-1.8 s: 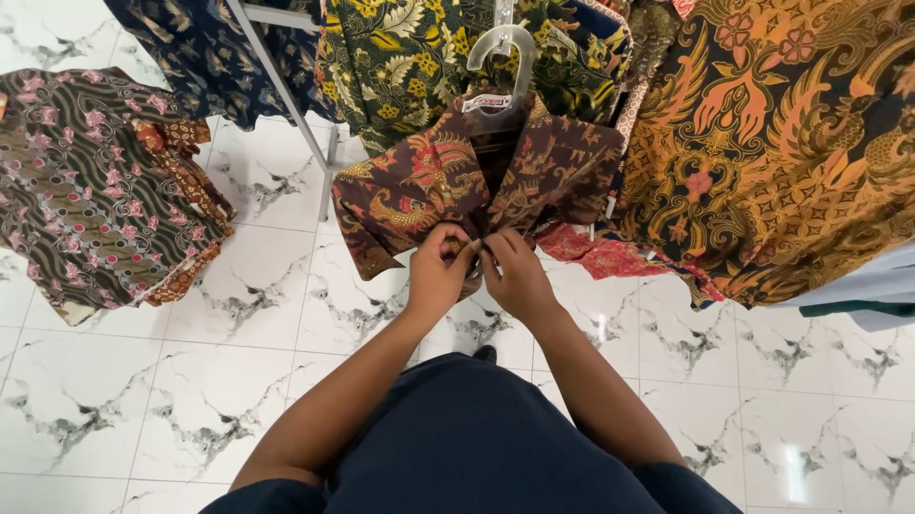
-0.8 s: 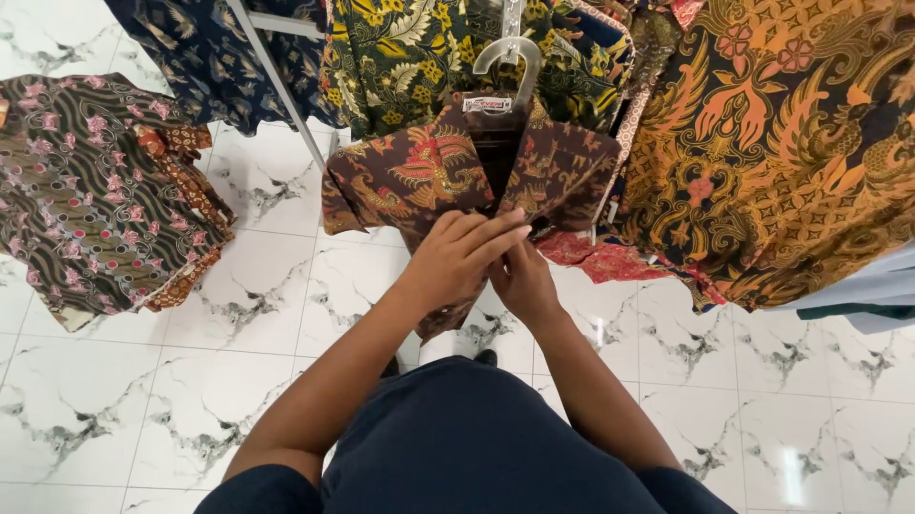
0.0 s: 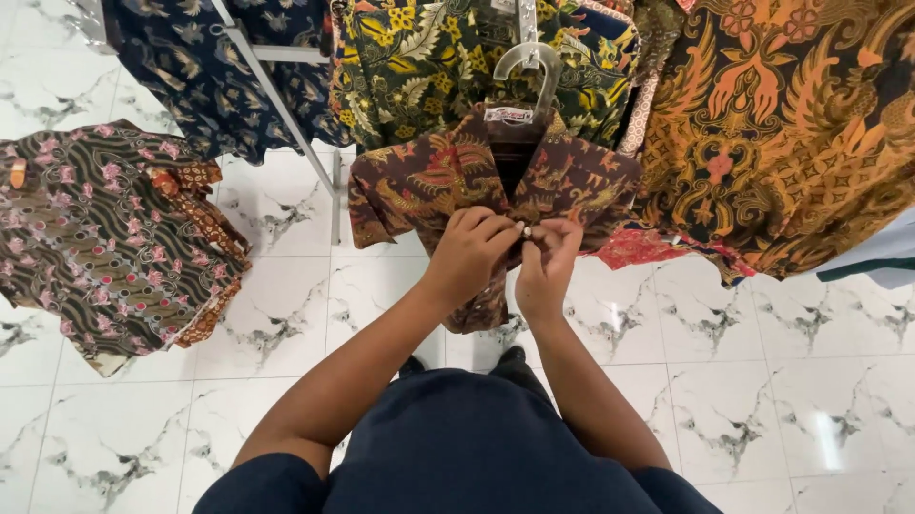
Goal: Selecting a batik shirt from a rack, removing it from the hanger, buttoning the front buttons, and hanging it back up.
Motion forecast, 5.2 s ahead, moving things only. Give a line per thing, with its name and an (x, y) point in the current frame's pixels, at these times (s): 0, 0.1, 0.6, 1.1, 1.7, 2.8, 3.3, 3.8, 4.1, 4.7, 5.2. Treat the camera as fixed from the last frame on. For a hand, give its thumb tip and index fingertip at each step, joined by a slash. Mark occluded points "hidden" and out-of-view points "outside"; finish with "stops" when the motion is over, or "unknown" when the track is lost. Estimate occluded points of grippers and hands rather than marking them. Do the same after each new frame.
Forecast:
brown batik shirt on a clear hanger: (495, 194) (493, 191) (502, 170) (504, 172) (500, 171) (513, 162) stops
left hand: (509, 236)/(515, 234) (506, 236)/(514, 236) (520, 205)/(523, 187) (511, 206)/(506, 200) (521, 209)/(521, 203) (530, 182)/(529, 184) (529, 186)/(528, 187) (530, 181)/(534, 191) (540, 195)/(542, 171) (549, 182)/(548, 184) (559, 176)/(554, 171)
right hand: (528, 237)/(546, 226) (526, 226)/(544, 222) (524, 240)/(527, 232) (523, 230)/(523, 229) (514, 192)/(523, 197) (540, 198)/(586, 166) (533, 203)/(572, 170) (533, 187)/(548, 172) (552, 184)/(555, 175) (573, 180)/(582, 182) (571, 172)/(585, 180)

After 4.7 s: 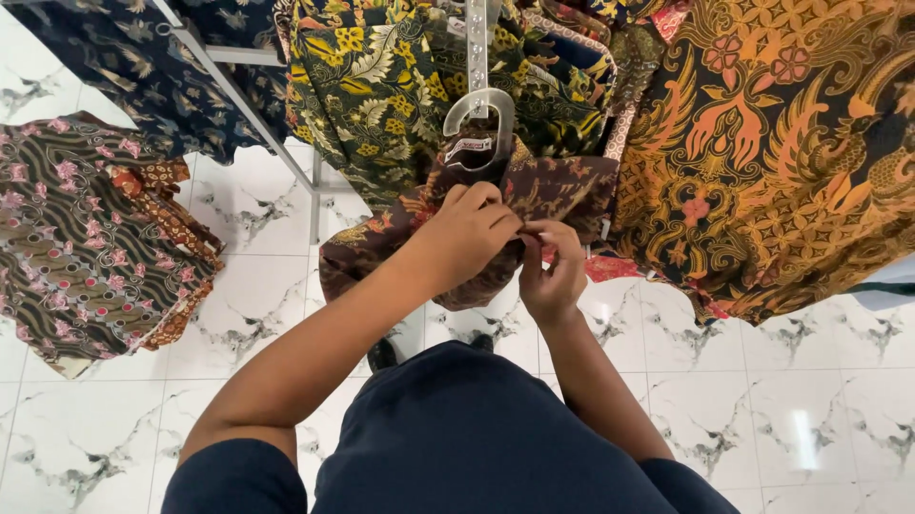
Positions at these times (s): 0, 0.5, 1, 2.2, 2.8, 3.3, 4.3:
brown batik shirt on a clear hanger: (475, 208) (473, 207) (468, 205) (455, 216) (457, 217) (449, 219) (437, 216)
left hand: (507, 226)/(507, 228) (517, 223)/(513, 216) (504, 220)/(502, 215) (416, 171)/(413, 159) (328, 206)/(293, 215) (290, 260)/(297, 238) (307, 260)/(313, 253)
right hand: (529, 232)/(538, 235) (527, 223)/(541, 234) (516, 218)/(514, 213) (521, 175)/(535, 168) (586, 218)/(600, 229) (529, 306)/(537, 314) (373, 269)/(352, 279)

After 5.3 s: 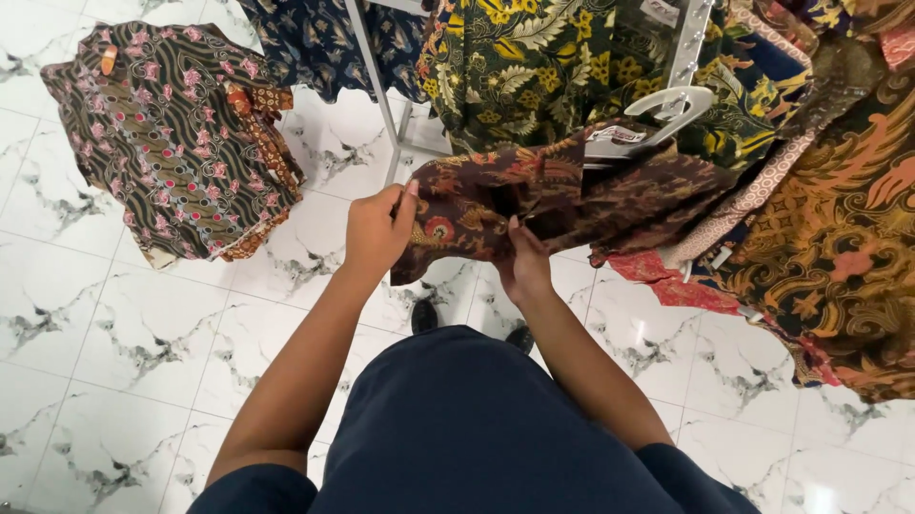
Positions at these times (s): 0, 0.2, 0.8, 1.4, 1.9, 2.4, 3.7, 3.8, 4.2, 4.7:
brown batik shirt on a clear hanger: (555, 200) (555, 194) (546, 193) (540, 185) (546, 187) (542, 188) (566, 218) (569, 219) (576, 219) (590, 213)
left hand: (411, 189)/(401, 219) (416, 210)/(406, 228) (411, 209)/(403, 241) (409, 211)/(412, 239) (420, 220)/(427, 245) (417, 204)/(407, 233) (585, 301)/(590, 300) (579, 302)/(578, 299) (561, 281)/(563, 280) (567, 280)/(560, 284)
right hand: (510, 218)/(501, 220) (515, 217)/(504, 209) (500, 220)/(498, 226) (507, 220)/(496, 228) (503, 225)/(500, 230) (520, 224)/(511, 227) (657, 303)/(663, 294) (668, 298)/(675, 294) (673, 301)/(678, 313) (725, 266)/(714, 280)

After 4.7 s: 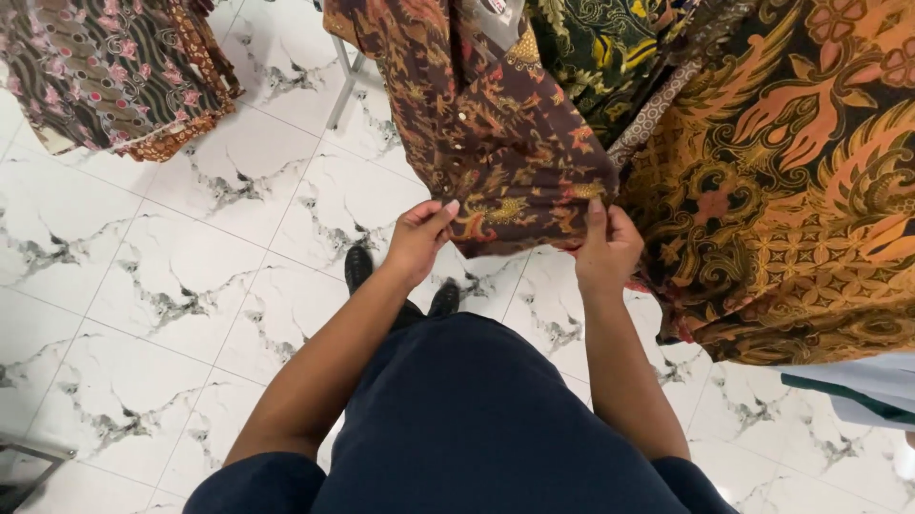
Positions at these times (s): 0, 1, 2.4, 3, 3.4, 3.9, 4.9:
brown batik shirt on a clear hanger: (479, 128) (470, 133) (494, 137) (492, 131) (487, 133) (484, 139) (460, 176)
left hand: (456, 207)/(449, 211) (443, 220)/(430, 192) (482, 246)/(464, 186) (483, 222)/(481, 243) (520, 246)/(514, 257) (464, 230)/(474, 245) (305, 173)/(311, 177)
right hand: (596, 200)/(584, 214) (556, 236)/(554, 238) (597, 240)/(591, 248) (609, 233)/(598, 253) (597, 228)/(577, 223) (487, 258)/(500, 253) (573, 296)/(560, 290)

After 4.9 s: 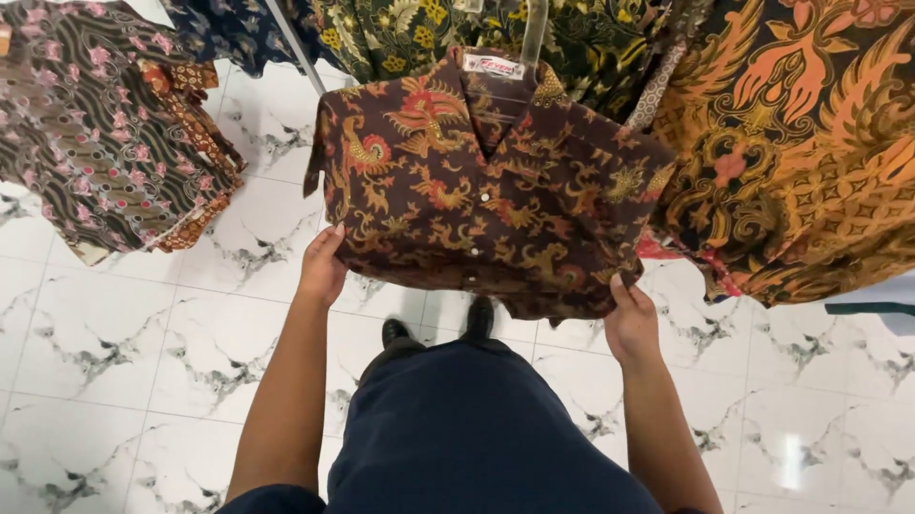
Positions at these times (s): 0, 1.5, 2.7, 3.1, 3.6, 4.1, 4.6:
brown batik shirt on a clear hanger: (486, 193) (463, 195) (465, 208) (466, 208) (460, 200) (467, 212) (452, 200)
left hand: (344, 225)/(350, 228) (312, 238)/(312, 258) (329, 285)/(318, 289) (318, 282)/(321, 289) (318, 271)/(306, 284) (321, 302)/(319, 301) (293, 245)/(290, 268)
right hand: (618, 276)/(604, 273) (608, 288)/(592, 299) (547, 325)/(557, 341) (544, 336)/(543, 340) (564, 326)/(561, 341) (519, 358)/(527, 372) (568, 320)/(562, 336)

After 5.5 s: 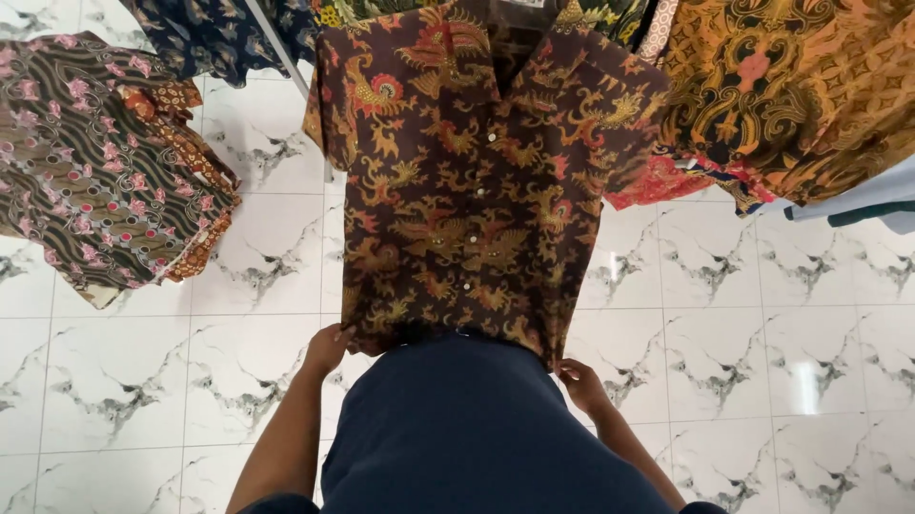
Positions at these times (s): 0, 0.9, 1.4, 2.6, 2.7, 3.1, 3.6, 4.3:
brown batik shirt on a clear hanger: (479, 183) (487, 147) (475, 158) (506, 55) (510, 42) (480, 35) (461, 22) outside
left hand: (356, 327)/(353, 329) (344, 226)/(348, 241) (393, 250)/(389, 268) (392, 73)/(376, 47) (373, 49)/(355, 15) (362, 6)/outside outside outside
right hand: (555, 370)/(552, 363) (633, 255)/(628, 261) (562, 279)/(561, 283) (613, 71)/(628, 52) (601, 45)/(636, 14) (548, 45)/(566, 19) (554, 31)/(560, 51) outside

